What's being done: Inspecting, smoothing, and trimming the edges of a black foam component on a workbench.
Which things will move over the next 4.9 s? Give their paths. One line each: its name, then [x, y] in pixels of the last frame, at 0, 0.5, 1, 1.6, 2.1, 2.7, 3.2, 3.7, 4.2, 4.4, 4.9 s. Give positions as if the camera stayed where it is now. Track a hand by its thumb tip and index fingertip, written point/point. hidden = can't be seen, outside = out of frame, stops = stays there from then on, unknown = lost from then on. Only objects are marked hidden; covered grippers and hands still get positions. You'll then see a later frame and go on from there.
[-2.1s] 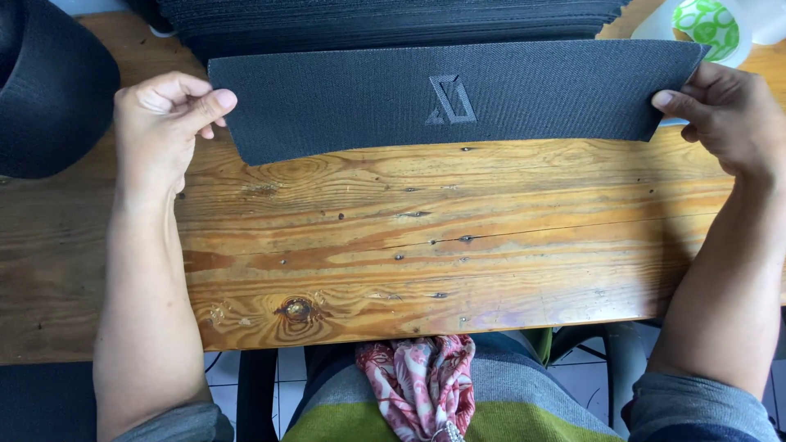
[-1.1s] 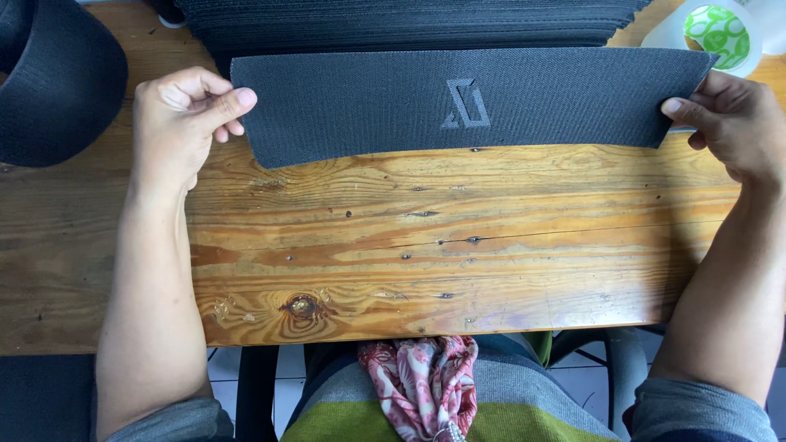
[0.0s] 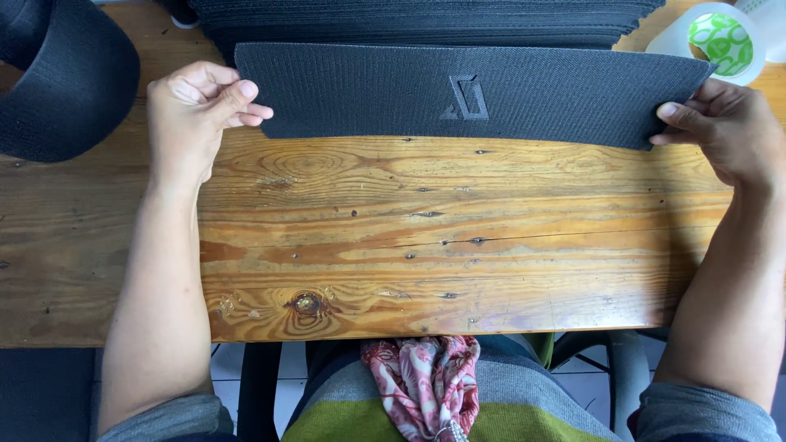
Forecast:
black foam strip with logo: [468, 95] [469, 97] [469, 95] [470, 96] [467, 90] [415, 106] [412, 100] [393, 133] [341, 255] [348, 249] [351, 250]
left hand: [254, 84]/[242, 88] [255, 85]/[245, 87] [255, 83]/[247, 87] [257, 86]/[251, 92] [253, 83]/[242, 89] [198, 95]/[186, 92] [197, 87]/[186, 88] [174, 150]/[165, 146] [139, 324]/[123, 333] [194, 214]/[190, 178] [457, 152]/[405, 140]
right hand: [662, 110]/[657, 90] [663, 111]/[653, 94] [664, 108]/[655, 88] [667, 106]/[657, 92] [667, 102]/[662, 93] [619, 113]/[624, 122] [612, 116]/[637, 128] [599, 133]/[619, 150] [524, 189]/[571, 188] [526, 174]/[569, 177] [493, 131]/[517, 136]

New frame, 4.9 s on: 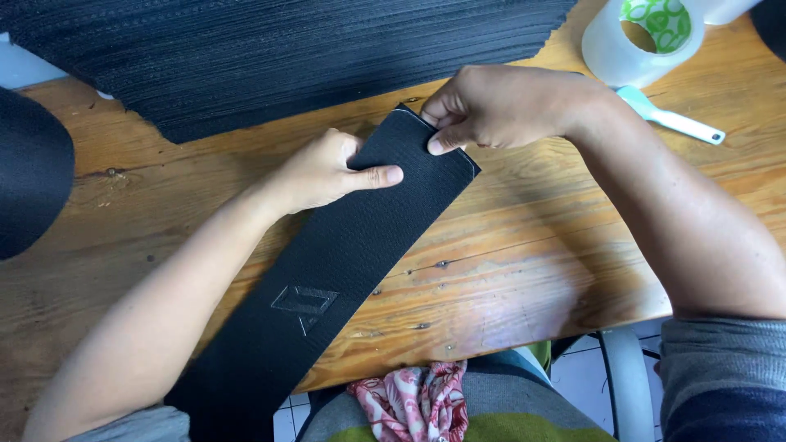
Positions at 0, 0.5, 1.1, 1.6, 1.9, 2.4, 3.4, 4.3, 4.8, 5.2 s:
black foam strip with logo: [307, 298] [291, 297] [291, 301] [294, 325] [296, 331] [297, 329] [290, 325] stops
black-handled scissors: [543, 109] [543, 109] [543, 109] [543, 109] [543, 109] [543, 109] [543, 109] [494, 124] [477, 128] [477, 128]
left hand: [401, 177]/[346, 174] [380, 174]/[332, 181] [382, 171]/[331, 194] [388, 198]/[341, 219] [397, 202]/[348, 220] [400, 196]/[352, 215] [381, 198]/[327, 202] [369, 189]/[318, 195] [369, 186]/[328, 210] [370, 190]/[321, 210]
right hand: [432, 151]/[457, 152] [432, 163]/[435, 173] [426, 174]/[430, 189] [438, 202]/[446, 211] [425, 194]/[435, 193] [420, 166]/[436, 177] [593, 108]/[582, 84] [532, 138]/[527, 111] [430, 187]/[431, 177] [429, 184]/[437, 183]

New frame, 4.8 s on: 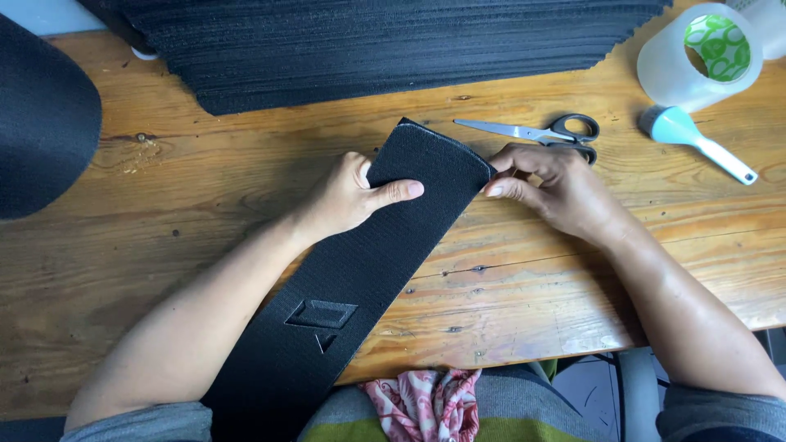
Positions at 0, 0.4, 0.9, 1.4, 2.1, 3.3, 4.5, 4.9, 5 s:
black foam strip with logo: [322, 316] [320, 315] [323, 314] [321, 314] [321, 314] [308, 321] [306, 313] [350, 306] [355, 307]
black-handled scissors: [540, 135] [540, 135] [541, 135] [547, 131] [529, 130] [505, 144] [580, 129] [598, 152] [598, 152]
left hand: [419, 182]/[372, 202] [418, 186]/[365, 201] [419, 188]/[368, 191] [419, 188]/[367, 189] [416, 185]/[361, 185] [408, 196]/[360, 198] [408, 186]/[347, 185] [466, 188]/[439, 199] [482, 194]/[433, 200]
right hand: [482, 189]/[483, 179] [481, 187]/[488, 186] [573, 164]/[568, 138] [597, 158]/[593, 129] [554, 160]/[551, 142] [522, 172]/[514, 163] [615, 169]/[628, 125] [512, 183]/[497, 160] [488, 196]/[497, 196]

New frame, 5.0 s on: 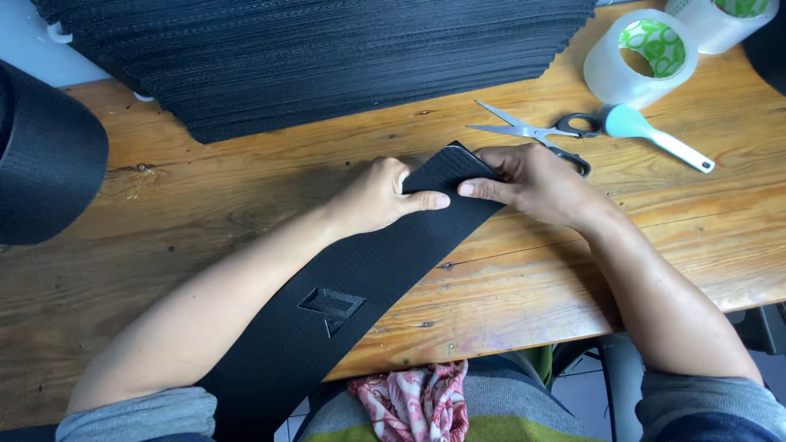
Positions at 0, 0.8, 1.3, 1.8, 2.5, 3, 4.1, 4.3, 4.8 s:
black foam strip with logo: [332, 304] [361, 253] [425, 163] [447, 137] [453, 123] [454, 124] [458, 123] stops
left hand: [444, 194]/[400, 203] [386, 222]/[379, 175] [323, 217]/[318, 168] [271, 182]/[269, 171] [263, 184]/[243, 193] [262, 182]/[241, 192] [273, 187]/[251, 197] [274, 187]/[254, 197] [278, 188]/[257, 201]
right hand: [445, 195]/[455, 195] [498, 139]/[509, 153] [601, 78]/[597, 73] [641, 62]/[639, 60] [657, 62]/[651, 27] [656, 61]/[651, 23] [638, 60]/[632, 29] [638, 64]/[635, 28] [645, 61]/[645, 17]

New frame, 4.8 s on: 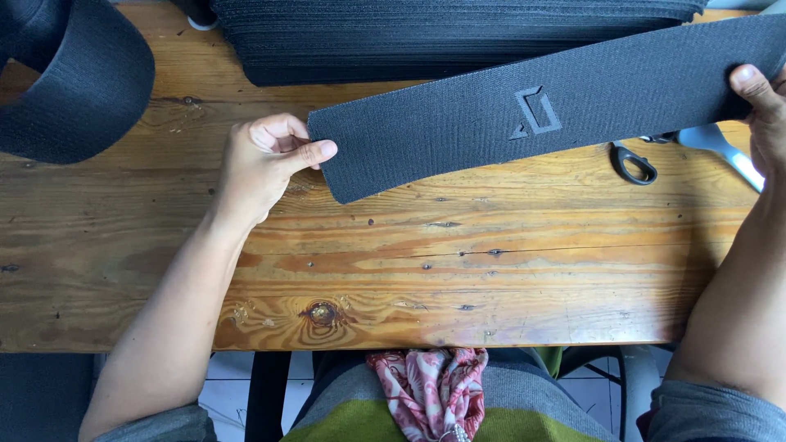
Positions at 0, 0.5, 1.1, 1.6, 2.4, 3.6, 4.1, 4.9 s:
black foam strip with logo: [537, 109] [534, 112] [538, 112] [536, 110] [531, 108] [454, 104] [481, 104] [495, 105]
left hand: [335, 148]/[313, 157] [336, 152]/[311, 157] [338, 148]/[314, 159] [338, 147]/[316, 160] [335, 145]/[313, 155] [252, 107]/[231, 116] [269, 107]/[256, 119] [284, 112]/[272, 124]
right hand: [737, 73]/[743, 27] [730, 76]/[728, 41] [739, 72]/[738, 43] [738, 72]/[739, 33] [731, 76]/[733, 31] [665, 91]/[651, 78] [680, 87]/[677, 82] [687, 86]/[683, 80]

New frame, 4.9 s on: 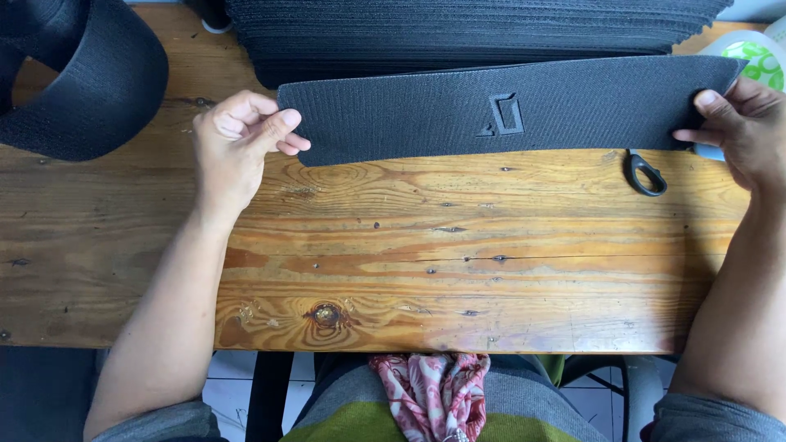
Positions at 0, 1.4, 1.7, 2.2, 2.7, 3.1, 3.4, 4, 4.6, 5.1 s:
black foam strip with logo: [505, 110] [523, 112] [525, 111] [528, 113] stops
left hand: [296, 113]/[284, 125] [315, 124]/[305, 130] [312, 122]/[304, 130] [318, 128]/[307, 132] [323, 129]/[311, 136] [324, 133]/[310, 134] [324, 134]/[310, 138] [323, 135]/[315, 141] stops
right hand: [699, 95]/[695, 89] [715, 91]/[707, 82] [720, 90]/[724, 88] [724, 91]/[727, 86] [724, 93]/[723, 78] [723, 94]/[729, 92] [724, 95]/[730, 97] [723, 93]/[735, 100] stops

